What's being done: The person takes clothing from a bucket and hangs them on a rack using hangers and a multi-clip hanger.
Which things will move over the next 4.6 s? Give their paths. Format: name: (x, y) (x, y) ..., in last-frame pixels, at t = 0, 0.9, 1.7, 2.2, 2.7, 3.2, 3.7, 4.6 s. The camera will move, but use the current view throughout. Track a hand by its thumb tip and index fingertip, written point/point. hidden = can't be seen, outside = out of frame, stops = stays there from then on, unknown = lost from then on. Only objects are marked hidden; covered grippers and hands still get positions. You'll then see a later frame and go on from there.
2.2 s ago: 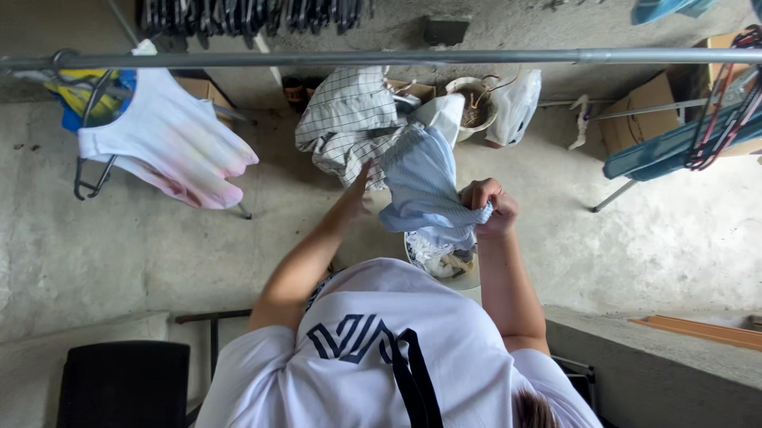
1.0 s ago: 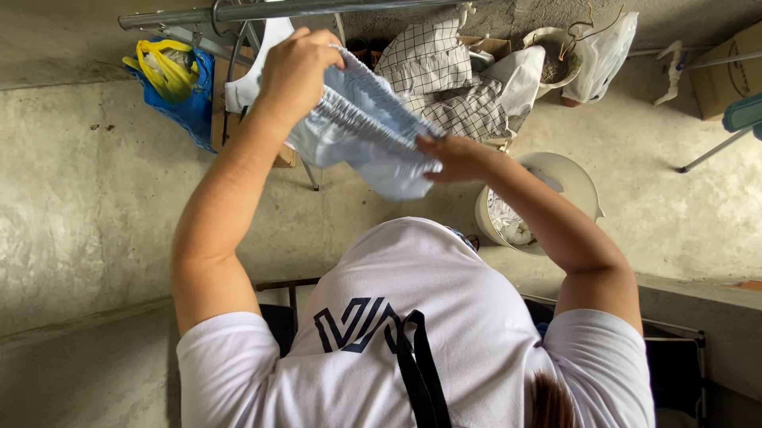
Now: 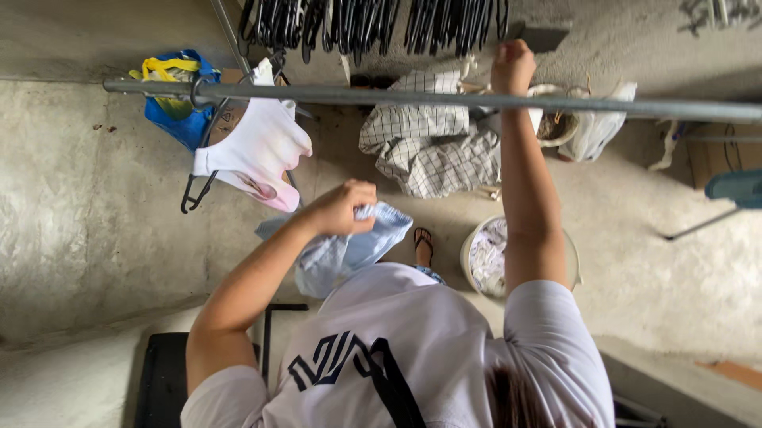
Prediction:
light blue shorts: (345, 247) (363, 201) (341, 226) (367, 196) (342, 157) (302, 137) stops
black clothes hanger: hidden (498, 154) (377, 203) (375, 167) (314, 114) (283, 144) stops
white shirt with dark star print: (498, 230) (498, 230) (498, 230) (498, 230) (498, 230) (498, 230) (498, 230) (509, 207)
left hand: (372, 220)/(361, 211) (363, 243)/(356, 221) (301, 231)/(289, 205) (314, 182)/(304, 144) (321, 211)/(311, 185) (322, 233)/(317, 236) (407, 247)/(407, 246) (410, 241)/(411, 243)
right hand: (498, 46)/(496, 51) (489, 186)/(482, 188) (435, 236)/(429, 233) (398, 194)/(393, 187) (318, 135)/(318, 125) (360, 177)/(369, 148) (470, 259)/(470, 259) (465, 230)/(468, 228)

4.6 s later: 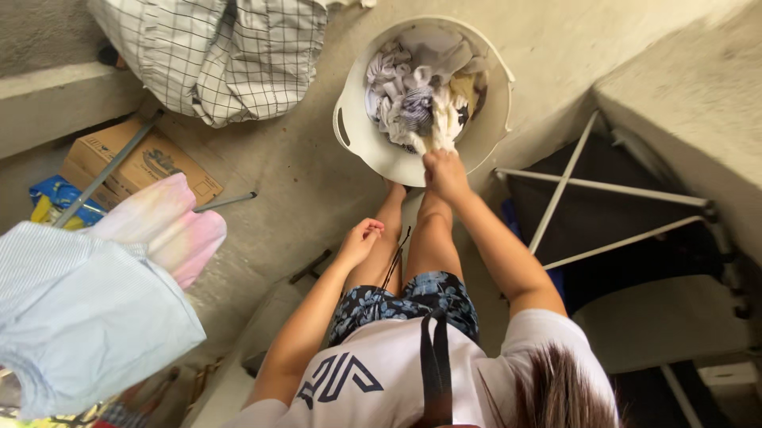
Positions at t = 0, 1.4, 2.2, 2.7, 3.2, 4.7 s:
white shirt with dark star print: (443, 125) outside outside outside outside outside
black clothes hanger: hidden hidden outside outside (275, 303) (228, 365)
left hand: (377, 228)/(382, 226) (162, 363)/(133, 355) (151, 368)/(141, 365) (133, 373)/(106, 366) (152, 363)/(126, 353) (192, 395)/(169, 393)
right hand: (431, 169)/(431, 166) outside outside outside (349, 343)/(362, 343) (261, 375)/(274, 373)

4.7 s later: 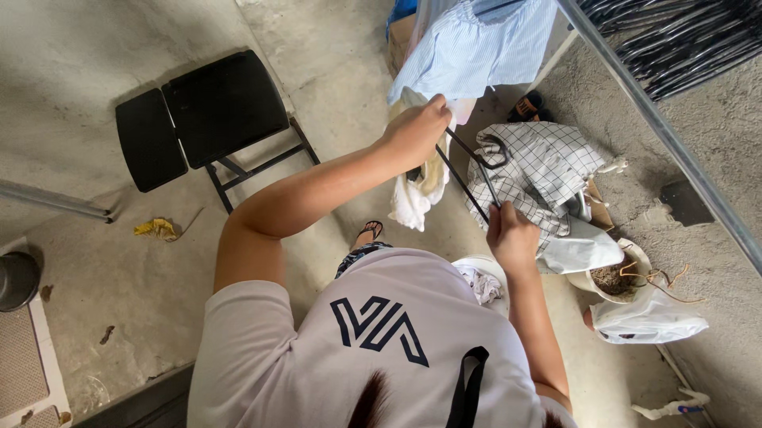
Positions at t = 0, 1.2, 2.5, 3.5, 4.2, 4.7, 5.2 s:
white shirt with dark star print: (417, 178) (400, 136) (412, 152) (485, 95) (420, 30) stops
black clothes hanger: (474, 172) (522, 92) (504, 71) (514, 57) outside stops
dark striped shorts: (473, 282) (473, 282) (473, 282) (473, 282) (473, 282) (473, 282) (515, 217)
left hand: (430, 136)/(441, 121) (402, 84)/(385, 73) (380, 72)/(352, 59) (390, 118)/(397, 111) (371, 154)/(380, 148) (400, 170)/(400, 169) (395, 185)/(395, 186)
right hand: (493, 206)/(500, 216) (459, 176)/(472, 163) (554, 145)/(556, 135) (501, 108)/(506, 118) (389, 82)/(419, 60) (437, 234)/(444, 234) (441, 219)/(442, 219)

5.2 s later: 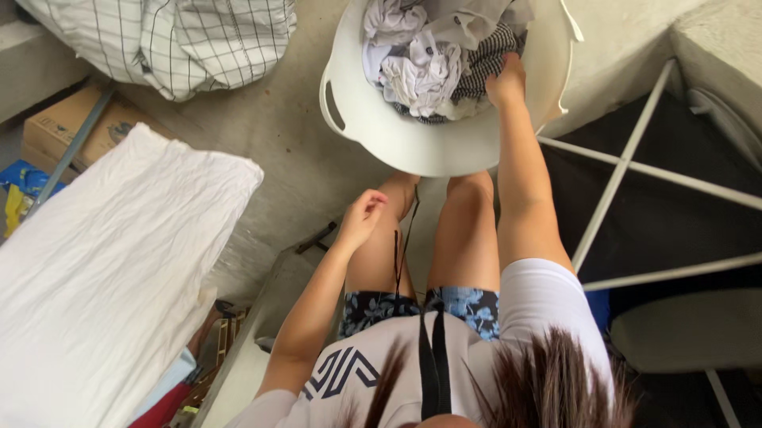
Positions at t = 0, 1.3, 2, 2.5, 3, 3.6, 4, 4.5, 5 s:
dark striped shorts: (486, 62) outside outside outside outside outside outside outside outside
left hand: (384, 208)/(388, 203) (310, 338)/(329, 325) outside/(206, 416) outside (100, 398)/(99, 377) (270, 278)/(276, 266) (285, 274)/(292, 264) (301, 265)/(306, 259) (325, 264)/(325, 258)
right hand: (501, 62)/(504, 55) (351, 379)/(340, 365) outside outside (100, 64)/(195, 72) unknown

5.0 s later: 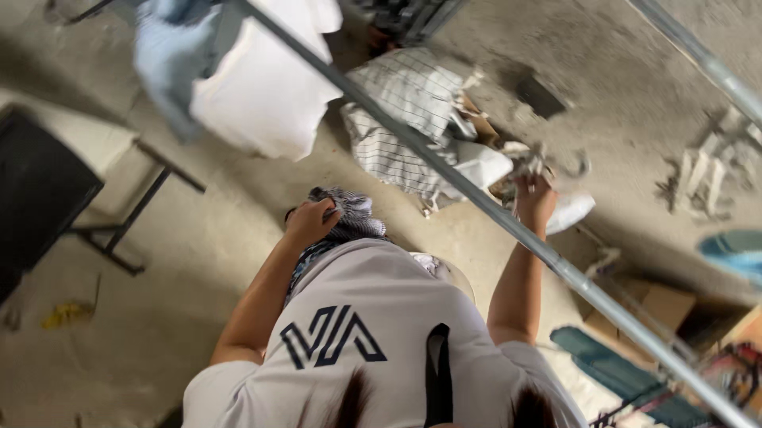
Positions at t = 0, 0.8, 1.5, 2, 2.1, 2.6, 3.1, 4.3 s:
dark striped shorts: (348, 214) (309, 344) (158, 328) (150, 276) (154, 270) (189, 235) (200, 161) (212, 39)
white multi-clip hanger: (533, 172) (376, 313) (177, 252) (102, 195) (95, 202) (177, 160) (220, 89) outside
left hand: (340, 213)/(332, 209) (355, 356)/(354, 330) (193, 284)/(187, 282) (130, 233)/(117, 227) (130, 231)/(119, 228) (171, 192)/(167, 186) (188, 119)/(195, 111) (196, 0)/outside
right hand: (515, 178)/(524, 184) (387, 289)/(388, 297) (207, 282)/(206, 260) (126, 243)/(112, 213) (136, 231)/(116, 206) (210, 184)/(204, 169) (251, 100)/(255, 93) (266, 9)/(258, 13)

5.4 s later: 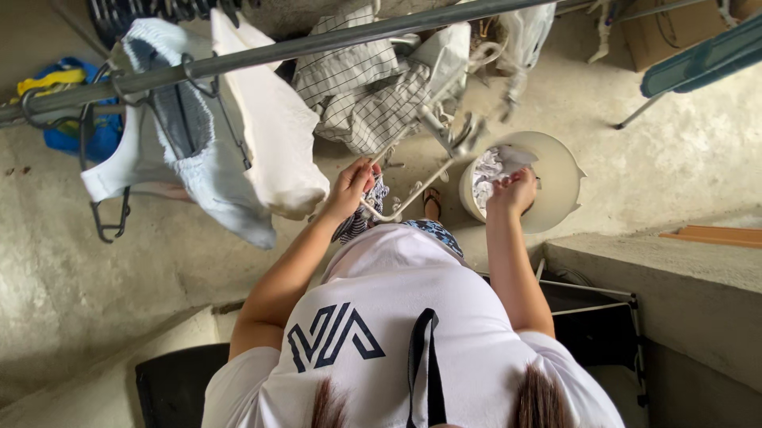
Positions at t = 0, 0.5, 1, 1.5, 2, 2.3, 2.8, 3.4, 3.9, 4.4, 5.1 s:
dark striped shorts: (363, 208) (428, 142) (532, 100) (475, 118) (435, 112) (467, 107) (558, 85) (536, 99) (565, 84) (564, 96) (567, 92)
white multi-clip hanger: (435, 131) (528, 47) outside outside outside outside stops
left hand: (370, 168)/(379, 176) (462, 100)/(467, 109) (559, 58)/(552, 55) (498, 78)/(482, 79) (425, 118)/(415, 109) (481, 89)/(479, 76) (530, 93)/(534, 78) (528, 96)/(534, 77) (543, 90)/(547, 79) (545, 87)/(550, 73) (554, 94)/(568, 66)
right hand: (519, 165)/(521, 165) (557, 44)/(555, 37) outside outside (549, 43)/(558, 26) (581, 45)/(592, 11) (576, 107)/(588, 80) (552, 96)/(568, 79) (566, 82)/(572, 74) (576, 76)/(581, 70) (575, 77)/(586, 82)

